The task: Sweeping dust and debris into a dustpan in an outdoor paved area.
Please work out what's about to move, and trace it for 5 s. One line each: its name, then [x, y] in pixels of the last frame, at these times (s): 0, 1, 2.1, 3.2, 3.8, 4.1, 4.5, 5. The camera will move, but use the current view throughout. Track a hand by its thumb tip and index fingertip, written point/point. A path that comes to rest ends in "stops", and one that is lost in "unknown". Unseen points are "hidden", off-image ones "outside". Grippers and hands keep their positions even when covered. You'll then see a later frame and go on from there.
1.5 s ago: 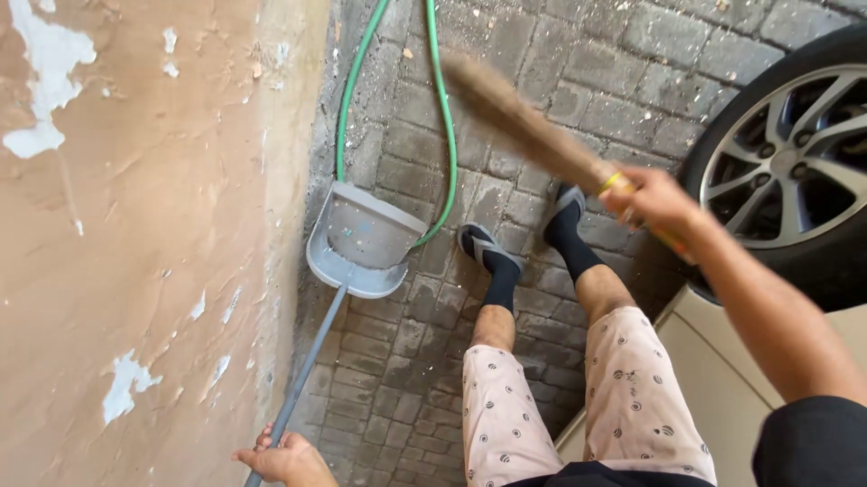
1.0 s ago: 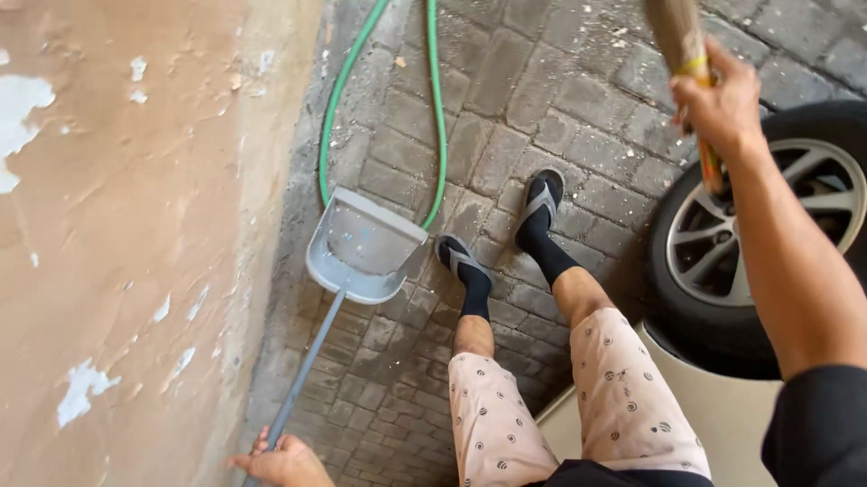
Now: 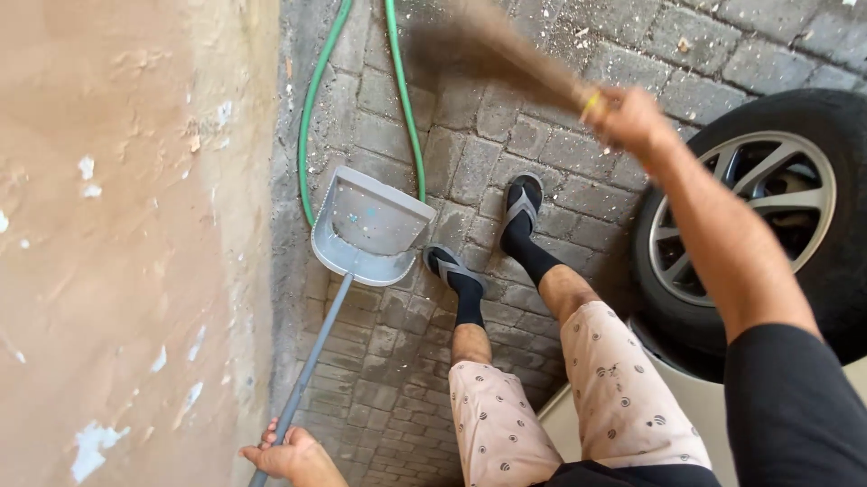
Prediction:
stick broom with yellow band: [545, 76] [674, 94] [616, 96] [633, 114] [593, 16] [612, 109] [553, 95] outside
gray long-handled dustpan: [366, 237] [381, 113] outside outside outside outside outside outside
left hand: [236, 453]/[261, 445] [123, 296]/[163, 301] outside outside outside outside outside [117, 4]/[164, 45]
right hand: [578, 97]/[586, 101] [665, 180]/[696, 136] [555, 122]/[585, 123] [569, 151]/[618, 147] [528, 31]/[556, 52] [537, 145]/[578, 147] [507, 84]/[516, 94] [732, 44]/[709, 31]

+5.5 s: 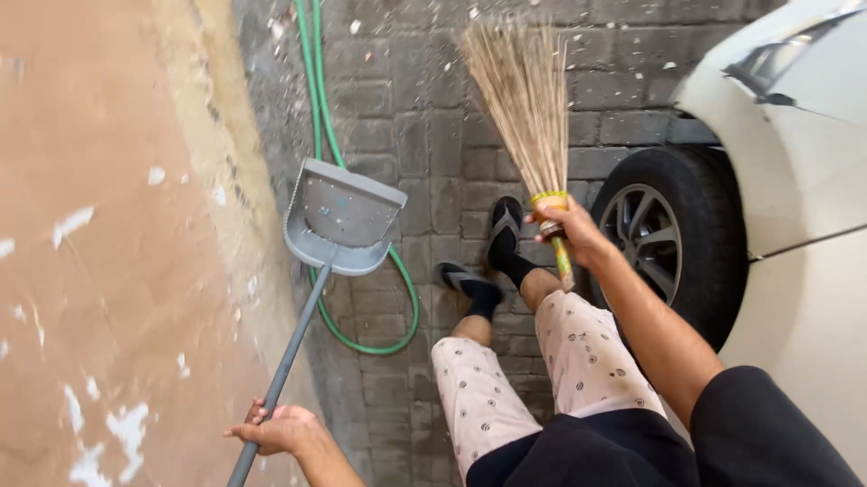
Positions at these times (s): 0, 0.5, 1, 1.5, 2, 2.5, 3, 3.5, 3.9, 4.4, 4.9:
stick broom with yellow band: [535, 152] [458, 206] [411, 133] [433, 33] [452, 64] [467, 90] [446, 67] [512, 39] [572, 13] [567, 180] [517, 254]
gray long-handled dustpan: [340, 225] [351, 301] [370, 328] [393, 251] [390, 272] [384, 257] [374, 233] [370, 213] [359, 111] outside outside
left hand: [225, 434]/[254, 426] outside outside outside outside [340, 485]/[342, 478] [318, 476]/[320, 470] [253, 441]/[279, 431] [179, 279]/[209, 287] outside outside
right hand: [542, 206]/[542, 198] [499, 233]/[495, 209] [445, 112]/[451, 106] [477, 48]/[483, 37] outside [514, 74]/[529, 72] [511, 80]/[507, 62] outside [609, 82]/[616, 80] [545, 240]/[554, 229] [477, 248]/[481, 253]

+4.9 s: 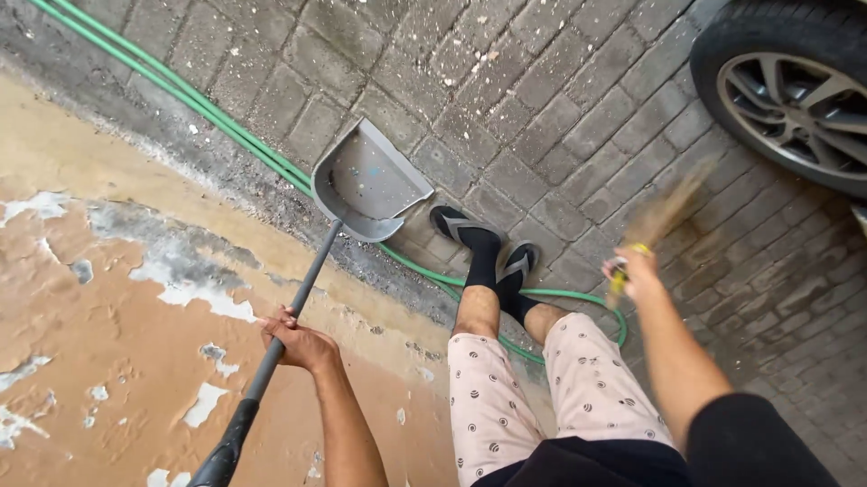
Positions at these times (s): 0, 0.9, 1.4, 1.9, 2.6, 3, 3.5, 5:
stick broom with yellow band: [656, 223] [633, 237] [664, 268] [456, 71] [577, 264] [417, 146] [500, 241] [596, 152]
gray long-handled dustpan: [364, 185] [386, 187] [386, 186] [388, 183] [389, 190] [373, 199] [374, 190] [367, 178]
left hand: [260, 321]/[281, 327] [245, 310]/[266, 318] [239, 312]/[251, 327] [235, 321]/[253, 328] [248, 312]/[261, 325] [251, 317]/[265, 330] [250, 318]/[259, 328] [257, 316]/[267, 326]
right hand: [615, 248]/[622, 248] [617, 290]/[620, 272] [627, 298]/[639, 295] [463, 129]/[486, 90] [527, 285]/[529, 286] [412, 214]/[438, 163] [461, 274]/[479, 262] [569, 212]/[594, 189]

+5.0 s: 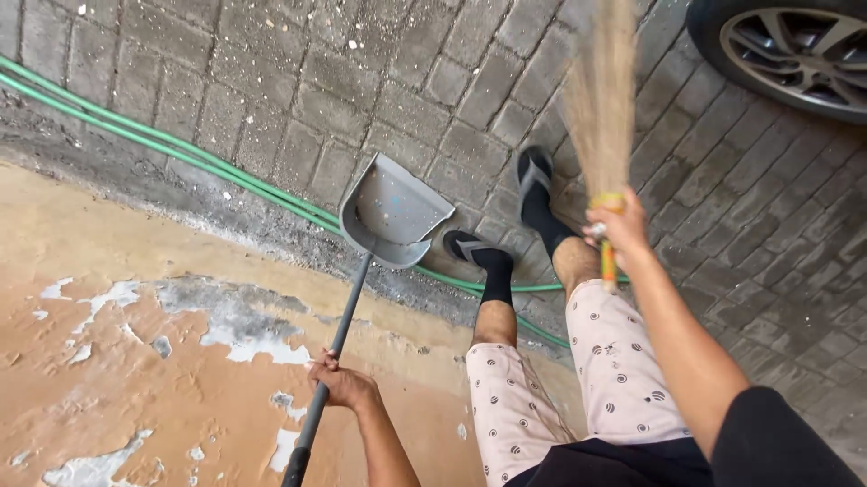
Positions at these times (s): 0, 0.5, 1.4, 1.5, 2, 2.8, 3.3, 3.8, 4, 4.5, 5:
stick broom with yellow band: [606, 149] [549, 6] outside outside outside [509, 149] outside outside outside outside outside
gray long-handled dustpan: [389, 216] [380, 186] [388, 179] [387, 179] [391, 191] [473, 307] [485, 263] [460, 239] [449, 229] [430, 220] [364, 188]
left hand: [314, 363]/[325, 371] [293, 354]/[318, 358] [329, 353]/[350, 355] [332, 353]/[354, 353] [382, 379]/[405, 370] outside/[577, 480] [584, 471]/[585, 451] [563, 468]/[567, 437] [546, 453]/[557, 424] [511, 457]/[525, 428] [398, 407]/[418, 389]
right hand: [590, 212]/[611, 184] [495, 56]/[507, 52] outside outside outside [559, 103]/[528, 100] outside outside outside outside outside

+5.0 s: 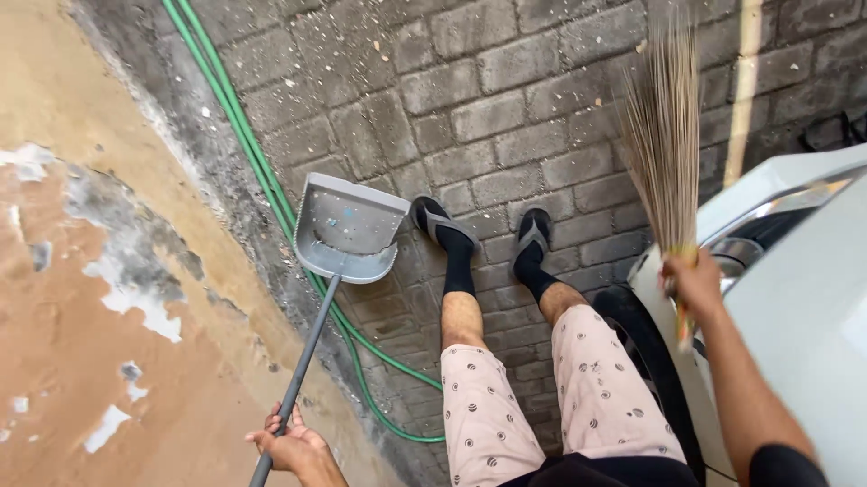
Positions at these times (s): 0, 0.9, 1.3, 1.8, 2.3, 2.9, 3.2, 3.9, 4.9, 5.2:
stick broom with yellow band: [673, 189] [486, 69] [525, 28] [347, 152] [495, 10] outside outside [344, 132] outside outside
gray long-handled dustpan: [347, 234] [285, 192] [272, 171] [325, 268] [318, 260] [316, 233] [282, 250] [221, 334] [222, 292] [222, 292]
green garden hose: [276, 203] [276, 203] [276, 203] [276, 203] [276, 203] [276, 203] [276, 203] [276, 203] [276, 203] [266, 239]
left hand: [244, 438]/[269, 428] [209, 362]/[240, 363] [214, 375]/[248, 372] outside outside/[286, 485] [249, 462]/[279, 457] [284, 448]/[311, 441] [347, 438]/[347, 443] [313, 218]/[285, 222] [284, 236]/[280, 235]
right hand: [667, 255]/[674, 254] [496, 130]/[504, 88] [543, 98]/[547, 49] [401, 150]/[393, 132] [502, 45]/[516, 27] [596, 9]/outside [543, 34]/[549, 5] [421, 148]/[417, 114] [572, 27]/[588, 16] [630, 27]/[653, 21]

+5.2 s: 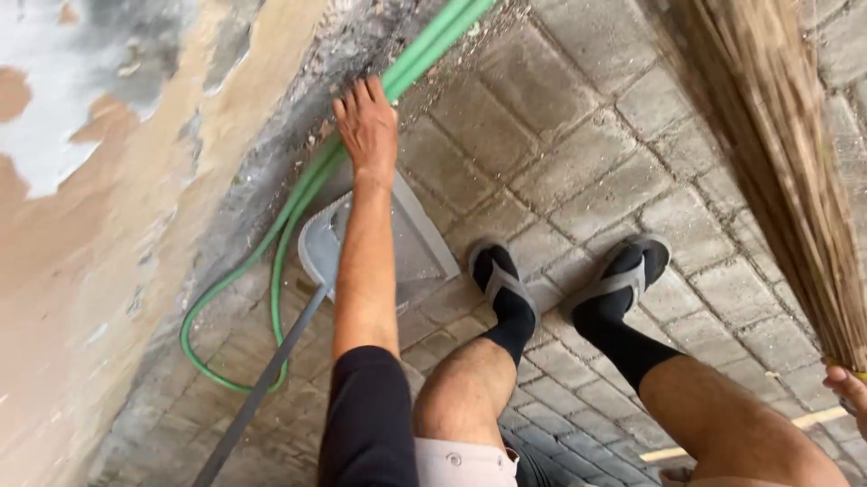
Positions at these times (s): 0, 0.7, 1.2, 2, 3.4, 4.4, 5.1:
stick broom with yellow band: [786, 189] [510, 178] outside outside [667, 117] outside outside
green garden hose: [379, 97] outside outside outside outside [292, 28] [339, 76]
left hand: [375, 97]/[373, 91] [301, 27]/outside [294, 16]/outside [293, 26]/outside [259, 28]/outside [348, 123]/[325, 77] [215, 410]/[210, 399]
right hand: [823, 362]/[825, 369] [590, 240]/[586, 194] outside outside [754, 168]/[758, 161] outside outside

